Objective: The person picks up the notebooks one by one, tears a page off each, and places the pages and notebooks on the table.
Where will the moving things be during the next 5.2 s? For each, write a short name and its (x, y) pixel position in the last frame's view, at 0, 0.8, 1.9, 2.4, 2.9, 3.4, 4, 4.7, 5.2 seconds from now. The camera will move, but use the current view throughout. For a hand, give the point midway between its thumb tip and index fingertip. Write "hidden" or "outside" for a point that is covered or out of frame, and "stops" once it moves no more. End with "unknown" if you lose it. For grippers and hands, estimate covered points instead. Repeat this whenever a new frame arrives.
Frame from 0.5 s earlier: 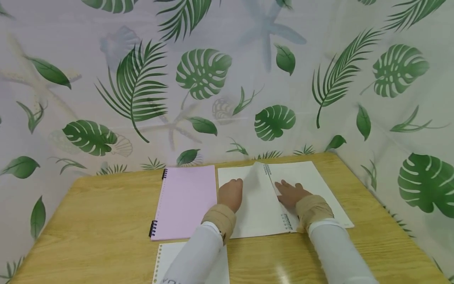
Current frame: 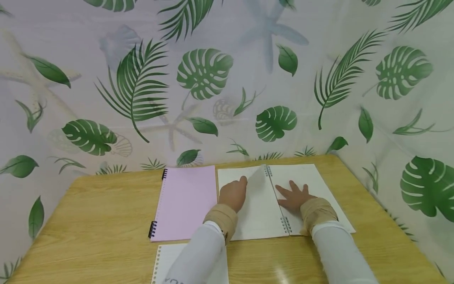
blank off-white notebook page: (260, 199) (258, 200) (257, 199) (258, 200) (252, 196) (294, 223) (312, 261) (278, 262) (280, 280)
left hand: (249, 181) (245, 184) (246, 191) (249, 187) (235, 192) (250, 214) (253, 249) (247, 251) outside
right hand: (279, 188) (277, 184) (274, 178) (274, 182) (287, 202) (283, 199) (287, 202) (287, 196) (286, 203)

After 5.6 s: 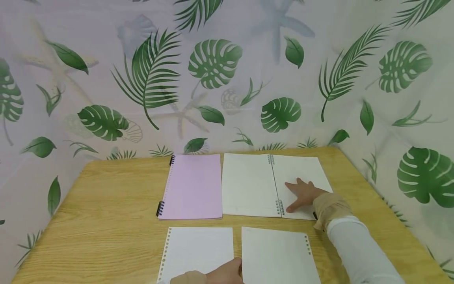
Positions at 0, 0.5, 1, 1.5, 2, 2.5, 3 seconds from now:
blank off-white notebook page: (281, 257) (280, 256) (277, 247) stops
right hand: (288, 192) (287, 192) (287, 192) (288, 190) (320, 189) (324, 191) unknown

